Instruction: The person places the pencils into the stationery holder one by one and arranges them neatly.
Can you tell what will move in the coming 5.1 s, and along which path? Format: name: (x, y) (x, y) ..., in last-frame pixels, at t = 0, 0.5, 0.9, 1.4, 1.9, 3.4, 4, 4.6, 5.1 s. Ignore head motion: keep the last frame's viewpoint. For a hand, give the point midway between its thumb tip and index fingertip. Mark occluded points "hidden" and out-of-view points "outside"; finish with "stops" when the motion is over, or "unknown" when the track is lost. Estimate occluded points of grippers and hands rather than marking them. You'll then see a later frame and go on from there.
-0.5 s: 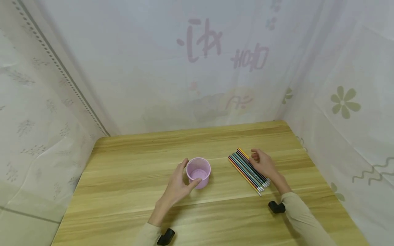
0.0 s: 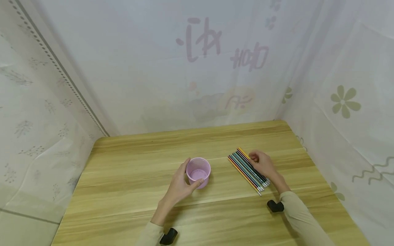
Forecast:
yellow pencil: (254, 164) (254, 164) (253, 164) (254, 160) (252, 156) (216, 135) (203, 145) (198, 158) (197, 162)
right hand: (246, 158) (247, 160) (247, 161) (247, 157) (245, 151) (212, 130) (199, 142) (193, 153) (194, 156)

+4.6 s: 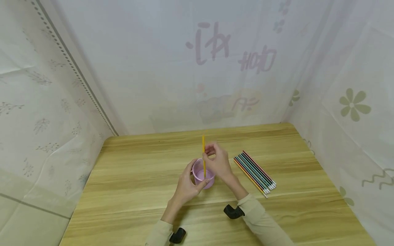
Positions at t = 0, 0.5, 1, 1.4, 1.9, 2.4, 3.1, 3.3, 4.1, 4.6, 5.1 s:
red striped pencil: (259, 167) (259, 167) (259, 167) (259, 167) (259, 167) (259, 167) (259, 167) (259, 166) (259, 162) (257, 155) (249, 148)
right hand: (200, 153) (201, 156) (210, 150) (223, 146) (238, 146) (249, 151) (252, 160) (253, 160) (252, 159) (251, 149) (245, 142)

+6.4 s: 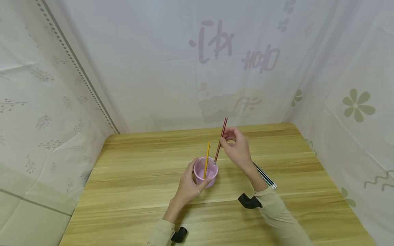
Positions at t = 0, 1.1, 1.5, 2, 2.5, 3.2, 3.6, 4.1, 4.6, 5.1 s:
red striped pencil: (220, 140) (211, 154) (209, 159) stops
right hand: (218, 136) (207, 151) (207, 153) (215, 149) (229, 145) (242, 148) (246, 152) (249, 156) (253, 159) (253, 158)

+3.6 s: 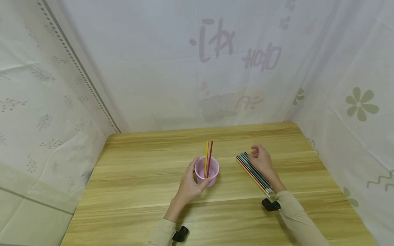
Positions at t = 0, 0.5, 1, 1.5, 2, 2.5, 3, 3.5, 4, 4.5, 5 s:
dark blue striped pencil: (260, 168) (260, 168) (261, 168) (262, 166) (262, 161) (257, 155) (247, 147) (237, 140) (223, 143) (217, 149) (215, 155)
right hand: (247, 152) (251, 157) (254, 159) (254, 159) (255, 150) (253, 145) (246, 139) (236, 134) (222, 136) (216, 142) (213, 148)

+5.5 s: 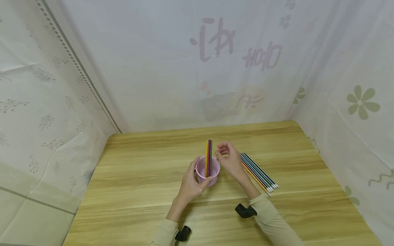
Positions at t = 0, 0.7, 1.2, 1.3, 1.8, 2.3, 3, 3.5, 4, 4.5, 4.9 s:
black striped pencil: (261, 169) (261, 169) (261, 169) (261, 169) (261, 169) (261, 169) (262, 169) (262, 165) (262, 162) (252, 158) (248, 151)
right hand: (213, 151) (229, 146) (238, 148) (240, 149) (247, 153) (250, 157) (253, 160) (253, 156) (253, 150) (249, 146) (247, 141)

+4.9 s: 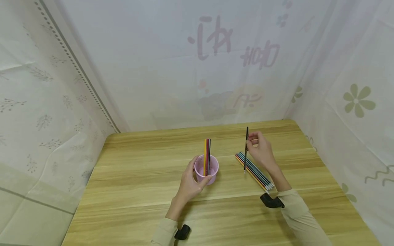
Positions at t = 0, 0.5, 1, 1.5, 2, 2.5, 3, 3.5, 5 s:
black striped pencil: (246, 150) (237, 139) (225, 139) (217, 146) (214, 153) (212, 156) stops
right hand: (245, 140) (237, 131) (225, 130) (217, 138) (213, 144) (210, 148) (216, 147) (229, 148) (248, 157)

